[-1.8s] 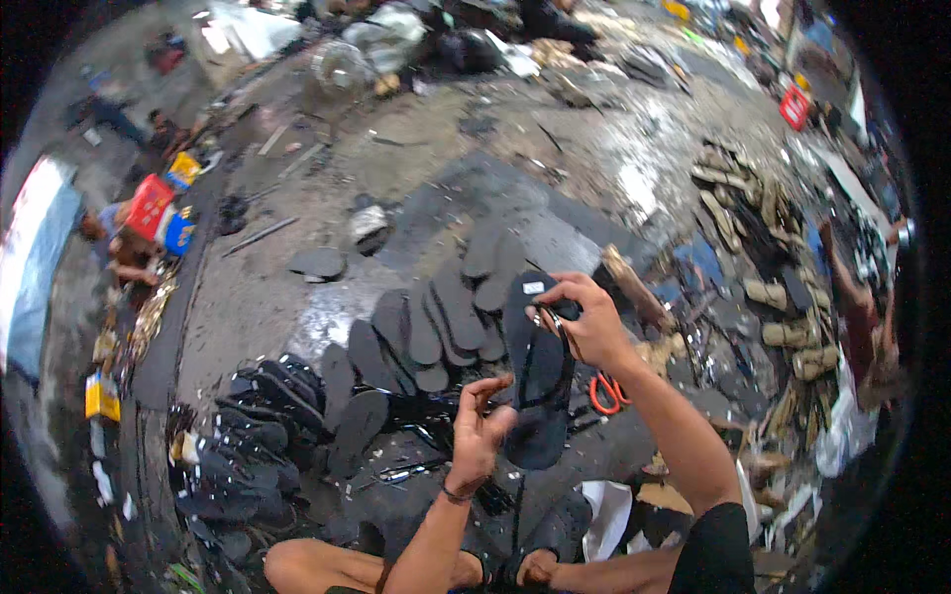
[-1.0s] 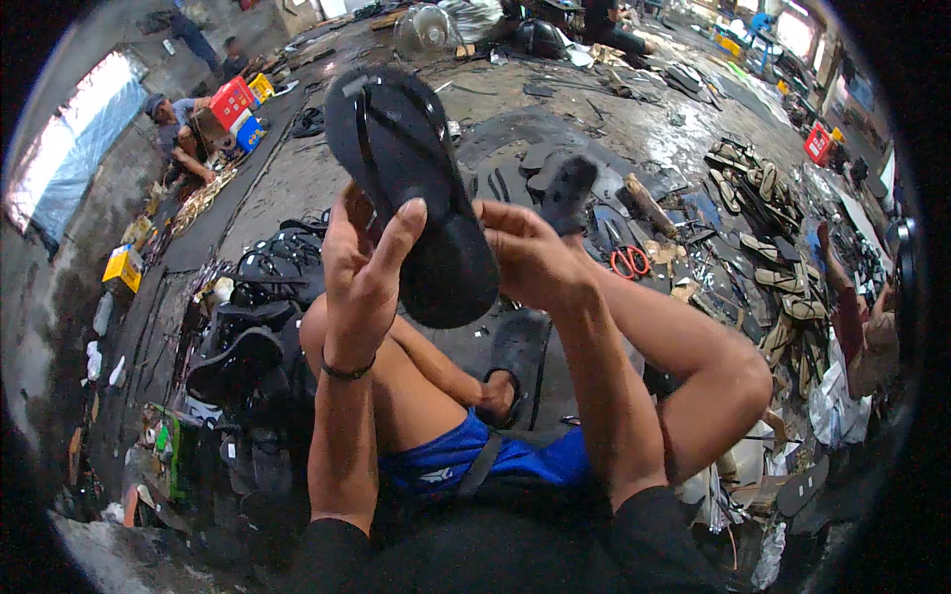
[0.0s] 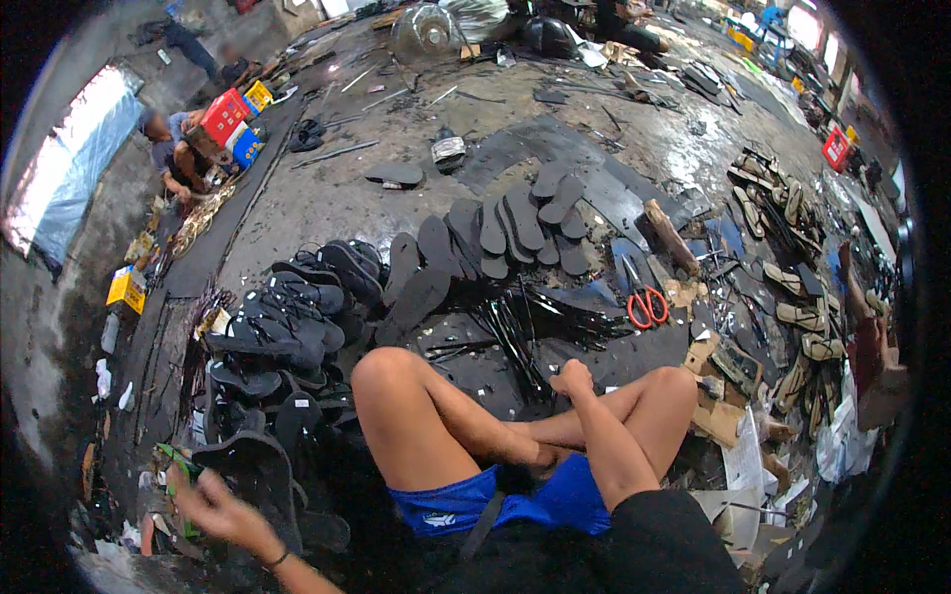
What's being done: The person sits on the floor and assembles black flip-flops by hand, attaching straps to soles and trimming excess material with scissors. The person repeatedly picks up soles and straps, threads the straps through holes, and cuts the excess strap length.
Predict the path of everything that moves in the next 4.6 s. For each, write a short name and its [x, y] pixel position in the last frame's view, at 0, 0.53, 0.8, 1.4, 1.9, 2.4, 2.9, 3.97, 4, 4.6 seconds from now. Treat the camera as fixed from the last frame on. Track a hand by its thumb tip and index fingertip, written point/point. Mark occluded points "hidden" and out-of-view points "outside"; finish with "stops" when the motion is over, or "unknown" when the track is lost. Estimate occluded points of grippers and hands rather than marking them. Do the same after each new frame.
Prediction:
dark flip-flop sole: [416, 301] [428, 307] [392, 283] [407, 292] [418, 297] stops
thin black strap: hidden hidden hidden [569, 362] [622, 303] hidden hidden hidden hidden hidden
black sole with white sticker: hidden hidden hidden hidden hidden hidden [526, 219] [415, 453] [414, 449] [409, 425]
left hand: [200, 474]/[172, 467] [413, 323]/[403, 307] [395, 304]/[376, 300] [409, 319]/[390, 295] [388, 362]/[378, 341] [335, 329]/[327, 314] [532, 405]/[530, 390] [397, 430]/[365, 399] [395, 421]/[364, 390] [512, 341]/[510, 323]
right hand: [555, 380]/[565, 374] [574, 391]/[589, 391] [572, 387]/[587, 384] [568, 373]/[573, 368] [669, 241]/[670, 251] [761, 289]/[780, 285] [508, 264]/[520, 245] [529, 354]/[536, 354] [531, 351]/[538, 352] [547, 393]/[542, 384]

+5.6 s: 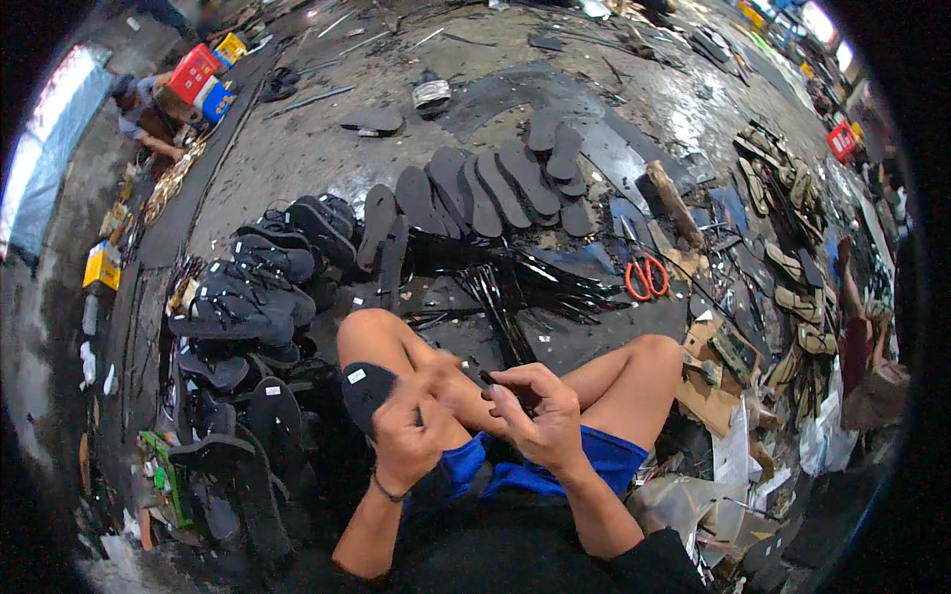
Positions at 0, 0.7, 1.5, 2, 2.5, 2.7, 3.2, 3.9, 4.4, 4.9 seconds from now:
black sole with white sticker: [383, 419] [454, 425] [467, 434] [492, 416] [461, 408] [445, 352] [460, 330] [454, 335] [467, 395] [464, 441]
glossy black V-shaped strap: [487, 383] [490, 415] [490, 423] [532, 411] [546, 383] [499, 361] [518, 329] [506, 343] [552, 380] [503, 441]
left hand: [447, 391]/[428, 358] [449, 431]/[435, 408] [458, 438]/[456, 416] [491, 436]/[475, 421] [415, 455]/[416, 425] [422, 430]/[419, 395] [479, 394]/[470, 366] [463, 406]/[437, 369] [433, 445]/[427, 415] [475, 451]/[468, 432]
right hand: [497, 392]/[495, 376] [471, 416]/[481, 405] [489, 433]/[483, 414] [526, 424]/[529, 401] [585, 371]/[593, 362] [554, 374]/[555, 366] [509, 385]/[516, 372] [490, 394]/[494, 378] [602, 347]/[595, 332] [494, 435]/[501, 425]

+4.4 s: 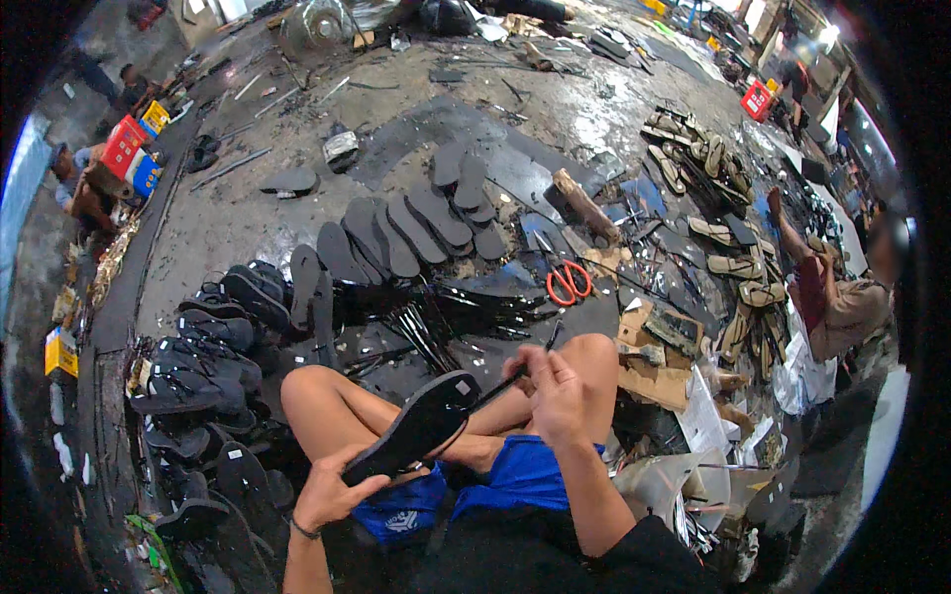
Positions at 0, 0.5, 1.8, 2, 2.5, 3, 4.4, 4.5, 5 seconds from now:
black sole with white sticker: [412, 428] [421, 474] [399, 464] [387, 454] [474, 431] [321, 373] [304, 325] stops
glossy black V-shaped strap: [490, 398] [460, 466] hidden hidden [481, 416] [318, 360] [304, 317] stops
left hand: [389, 479]/[377, 452] [430, 477]/[420, 461] [422, 472]/[413, 439] [399, 451]/[382, 421] [447, 472]/[460, 462] [334, 388]/[295, 368] [419, 321]/[412, 310] [417, 324]/[411, 313] [404, 340]/[390, 314]
right hand: [527, 356]/[518, 344] [443, 459]/[447, 449] [434, 459]/[435, 451] [422, 454]/[433, 423] [455, 382]/[455, 360] [385, 313]/[395, 284] [457, 367]/[458, 359] [459, 364]/[458, 359] [449, 379]/[444, 368]

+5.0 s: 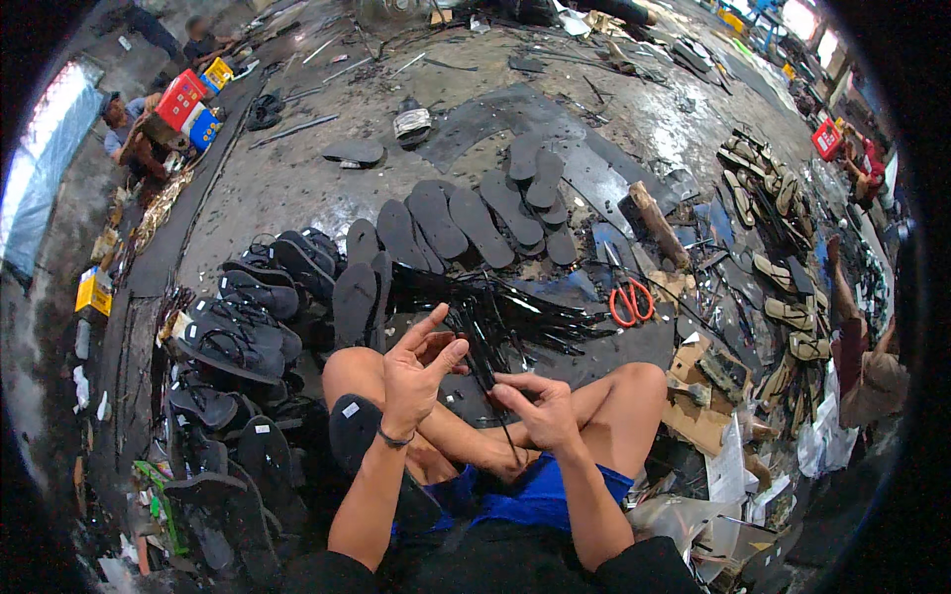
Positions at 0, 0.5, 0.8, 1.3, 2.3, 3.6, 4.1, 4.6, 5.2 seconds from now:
black sole with white sticker: [367, 443] [367, 443] [380, 464] [407, 469] [424, 470] [442, 444] [406, 413] [419, 405] [427, 407]
glossy black V-shaped strap: [483, 374] [485, 399] [467, 411] [459, 458] [452, 463] [490, 443] [466, 385] [477, 380] [485, 389]
left hand: [462, 345]/[450, 314] [465, 371]/[456, 341] [400, 434]/[369, 396] [413, 465]/[396, 449] [426, 482]/[416, 461] [459, 476]/[438, 458] [435, 443]/[411, 420] [441, 455]/[422, 424] [440, 456]/[427, 428]
right hand: [499, 390]/[495, 377] [487, 410]/[484, 392] [470, 416]/[469, 401] [432, 463]/[438, 448] [439, 468]/[450, 459] [484, 454]/[488, 428] [511, 421]/[513, 407] [475, 441]/[478, 431] [462, 454]/[469, 447]

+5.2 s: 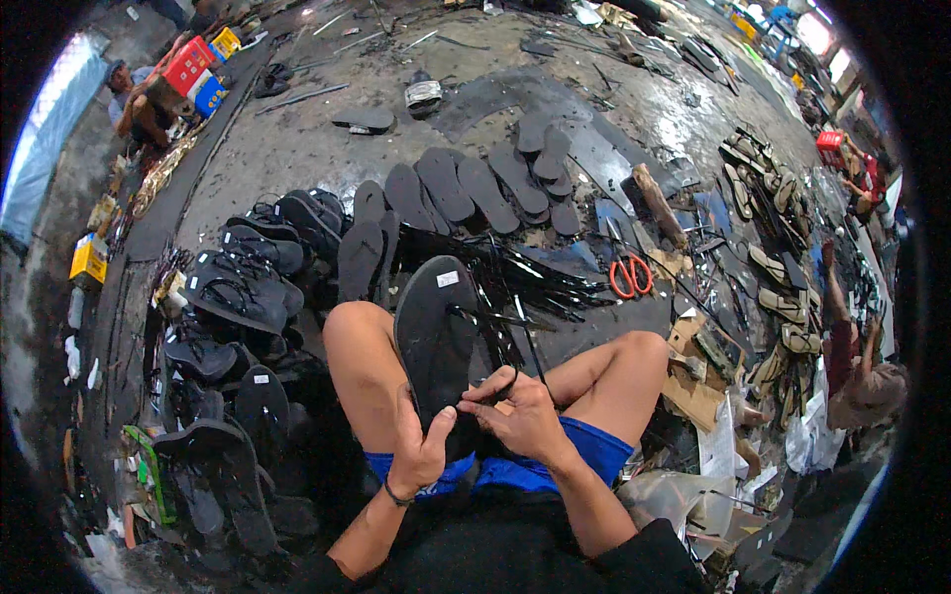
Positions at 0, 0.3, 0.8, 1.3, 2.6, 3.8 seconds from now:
black sole with white sticker: [438, 349] [445, 353] [450, 378] [395, 400] [461, 427] [252, 277]
glossy black V-shaped strap: [493, 339] [493, 333] [511, 367] [406, 417] [491, 416] [252, 264]
left hand: [446, 406]/[434, 377] [448, 404]/[434, 369] [436, 427]/[429, 383] [350, 390]/[343, 373] [461, 439]/[457, 416] [302, 343]/[271, 321]
right hand: [468, 405]/[475, 398] [479, 398]/[475, 381] [498, 384]/[513, 337] [515, 378]/[512, 363] [473, 414]/[480, 395] [498, 227]/[512, 211]

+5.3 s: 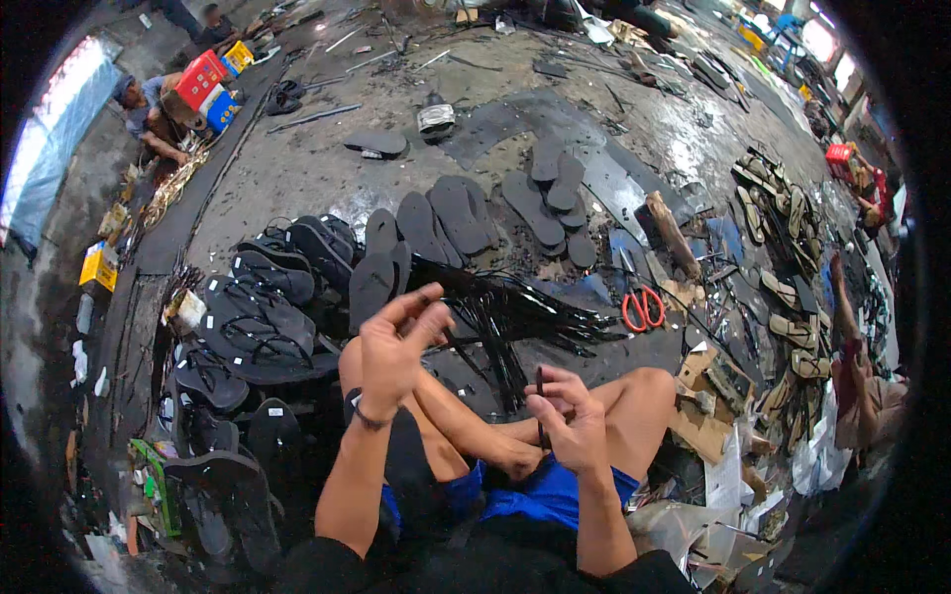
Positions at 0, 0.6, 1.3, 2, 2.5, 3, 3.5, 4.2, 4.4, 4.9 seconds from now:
black sole with white sticker: [409, 468] [409, 468] [409, 468] [427, 454] [454, 461] [441, 448] [438, 434] [462, 447] [495, 439] [435, 444]
glossy black V-shaped strap: [541, 404] [493, 396] [490, 407] [475, 420] [490, 458] [484, 447] [478, 437] [492, 447] [504, 439] [534, 419]
left hand: [440, 302]/[442, 287] [464, 376]/[460, 350] [469, 391]/[465, 368] [406, 445]/[392, 423] [445, 461]/[436, 429] [440, 465]/[444, 427] [439, 451]/[444, 423] [469, 469]/[462, 446] [484, 487]/[479, 457] [392, 496]/[402, 467]
right hand: [521, 402]/[524, 389] [508, 388]/[506, 379] [490, 406]/[488, 389] [458, 425]/[463, 414] [475, 454]/[484, 447] [448, 455]/[451, 432] [446, 443]/[452, 431] [481, 456]/[495, 446] [513, 431]/[517, 423] [580, 401]/[580, 391]

